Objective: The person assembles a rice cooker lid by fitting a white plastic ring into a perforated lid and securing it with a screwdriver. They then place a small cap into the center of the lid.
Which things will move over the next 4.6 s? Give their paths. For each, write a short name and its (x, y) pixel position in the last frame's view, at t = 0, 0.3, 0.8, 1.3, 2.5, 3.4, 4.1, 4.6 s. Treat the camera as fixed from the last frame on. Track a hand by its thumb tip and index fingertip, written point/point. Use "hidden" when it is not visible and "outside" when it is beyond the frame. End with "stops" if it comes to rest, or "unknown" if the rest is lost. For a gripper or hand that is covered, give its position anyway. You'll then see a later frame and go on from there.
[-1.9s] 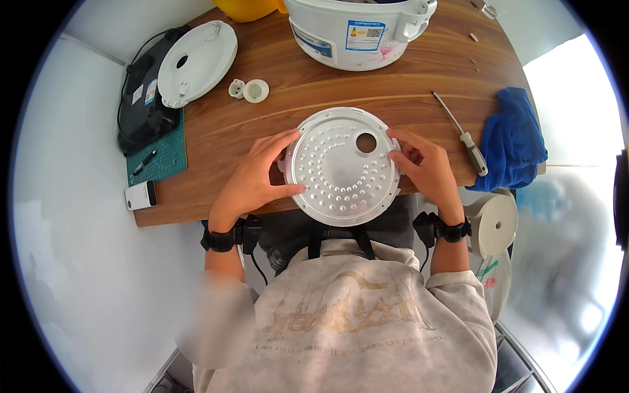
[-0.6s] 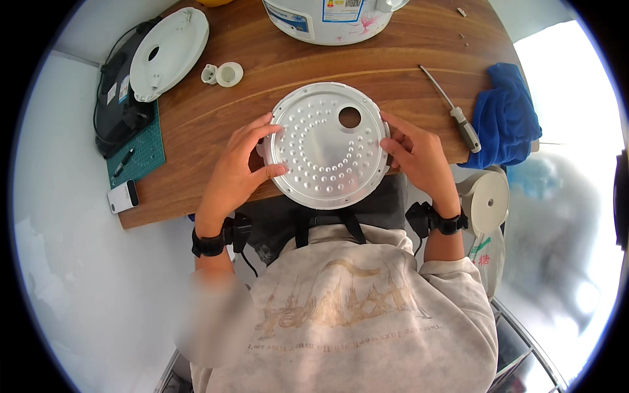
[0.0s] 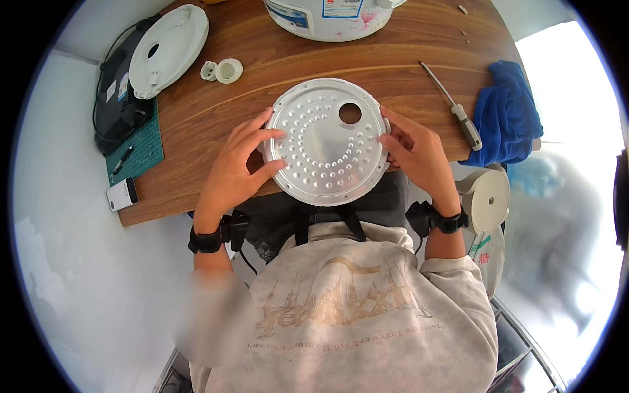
round perforated metal lid plate: (326, 141) (324, 140) (327, 140) (351, 156) (329, 146) (322, 142) stops
left hand: (283, 165)/(281, 136) (269, 157)/(273, 119) (262, 153)/(253, 116) (305, 194)/(306, 156) (281, 169)/(281, 189) (278, 165)/(275, 187) (273, 153)/(269, 126) (271, 173)/(269, 122)
right hand: (382, 140)/(382, 111) (380, 139)/(382, 111) (394, 139)/(388, 115) (418, 164)/(414, 155) (384, 129)/(381, 101) (374, 119)/(371, 96) (373, 118)/(370, 95) (380, 121)/(374, 96)

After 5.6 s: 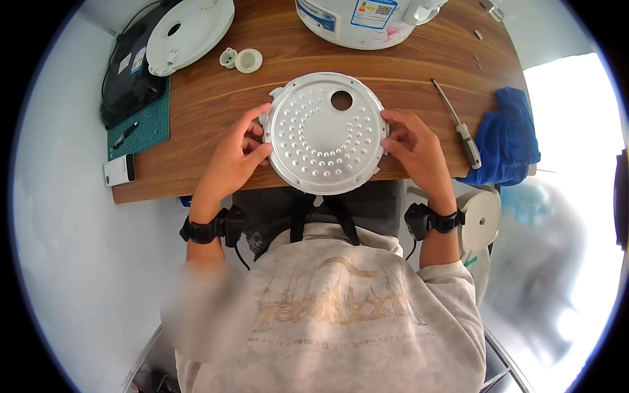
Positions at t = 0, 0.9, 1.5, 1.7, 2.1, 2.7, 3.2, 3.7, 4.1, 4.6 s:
round perforated metal lid plate: (325, 134) (325, 129) (325, 129) (327, 119) (327, 115) (330, 116) (334, 109) stops
white plastic ring with tabs: (323, 134) (324, 128) (324, 129) (326, 118) (326, 115) (329, 115) stops
left hand: (272, 148)/(270, 109) (270, 134)/(270, 112) (282, 155)/(275, 113) (281, 167)/(282, 116) (287, 168)/(285, 132) (315, 160)/(301, 136) (208, 129)/(201, 116) (165, 122)/(161, 118) (160, 121)/(158, 118) (205, 129)/(193, 117)
right hand: (383, 143)/(383, 115) (381, 152)/(380, 120) (377, 153)/(378, 132) (376, 148)/(378, 127) (380, 144)/(382, 122) (380, 153)/(395, 116) (378, 148)/(395, 110) (375, 150)/(393, 109) stops

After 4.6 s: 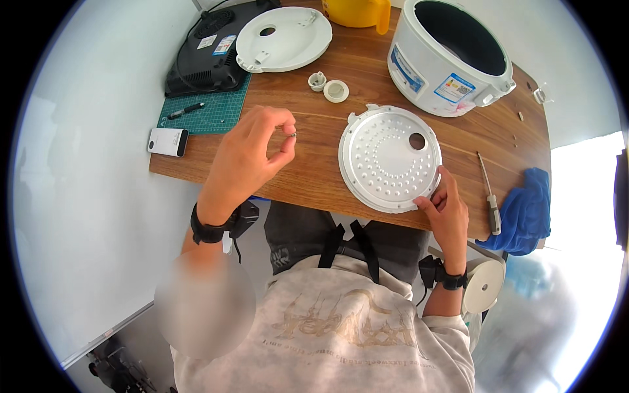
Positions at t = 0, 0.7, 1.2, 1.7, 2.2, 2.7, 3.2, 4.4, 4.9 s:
grey-handled screwdriver: (491, 196) (491, 196) (491, 196) (491, 196) (491, 196) (491, 196) (490, 195) (514, 207) (470, 206)
small metal screw: (294, 135) (355, 186) (395, 199) (397, 208) (396, 208) (398, 205) hidden (397, 204) (397, 203)
left hand: (288, 138)/(288, 124) (343, 187)/(350, 182) (389, 204)/(392, 198) (390, 209)/(392, 206) (387, 210)/(388, 208) (392, 209)/(393, 205) (395, 204)/(394, 203) (395, 206)/(394, 195) (395, 207)/(394, 196)
right hand: (414, 202)/(438, 172) (411, 200)/(437, 170) (410, 199)/(436, 170) (409, 198)/(435, 170) (410, 197)/(436, 170) (411, 195)/(435, 171) (481, 202)/(497, 187) (523, 223)/(532, 216) (490, 212)/(510, 190)

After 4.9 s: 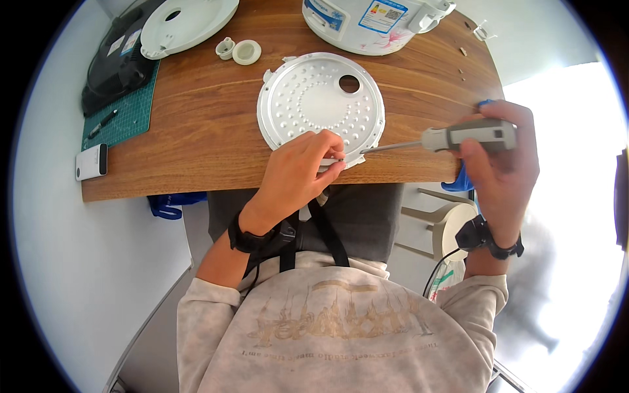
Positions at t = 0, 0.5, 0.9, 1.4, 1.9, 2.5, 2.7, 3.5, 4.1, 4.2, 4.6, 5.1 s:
grey-handled screwdriver: (432, 140) (410, 141) (409, 145) (410, 146) (419, 145) (411, 147) (409, 148) (404, 150) (396, 149) (394, 150) (385, 143) (384, 138)
right hand: (460, 142)/(478, 112) (428, 132)/(446, 107) (429, 138)/(447, 111) (430, 143)/(449, 115) (443, 139)/(461, 115) (431, 141)/(451, 115) (425, 145)/(448, 117) (413, 152)/(442, 121) (406, 158)/(425, 112) (402, 159)/(420, 108) (422, 153)/(404, 105) (442, 139)/(407, 101)

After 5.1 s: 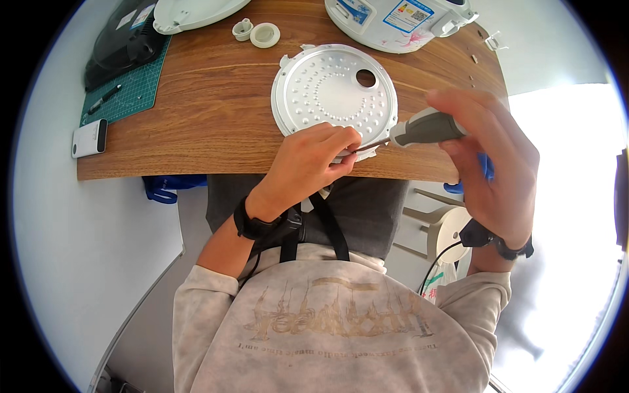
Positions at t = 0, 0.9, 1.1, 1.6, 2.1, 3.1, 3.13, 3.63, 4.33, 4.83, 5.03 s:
grey-handled screwdriver: (405, 133) (399, 122) (404, 127) (402, 133) (401, 133) (396, 138) (396, 137) (396, 128) (409, 149) (400, 144) (398, 138)
right hand: (459, 139)/(433, 100) (452, 117)/(428, 87) (445, 125)/(430, 90) (400, 141)/(432, 99) (397, 120)/(410, 81) (405, 144)/(422, 91) (403, 145)/(421, 92) (408, 125)/(415, 88) (433, 159)/(448, 129) (438, 159)/(426, 121) (438, 147)/(421, 112)

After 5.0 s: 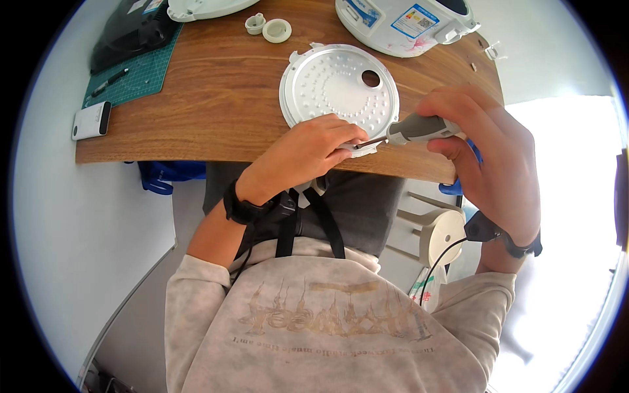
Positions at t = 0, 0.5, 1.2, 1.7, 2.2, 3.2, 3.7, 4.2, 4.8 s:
left hand: (352, 154)/(364, 138) (352, 153)/(362, 134) (351, 151)/(361, 128) (352, 153)/(361, 129) (353, 151)/(361, 126) (353, 152)/(359, 126) (352, 152)/(360, 126) (352, 154)/(361, 141) (352, 154)/(362, 142)
right hand: (438, 142)/(426, 108) (405, 128)/(435, 110) (430, 139)/(417, 96) (413, 132)/(429, 104) (399, 125)/(407, 95) (388, 129)/(419, 109) (407, 134)/(408, 104) (414, 126)/(418, 100) (416, 133)/(420, 108)

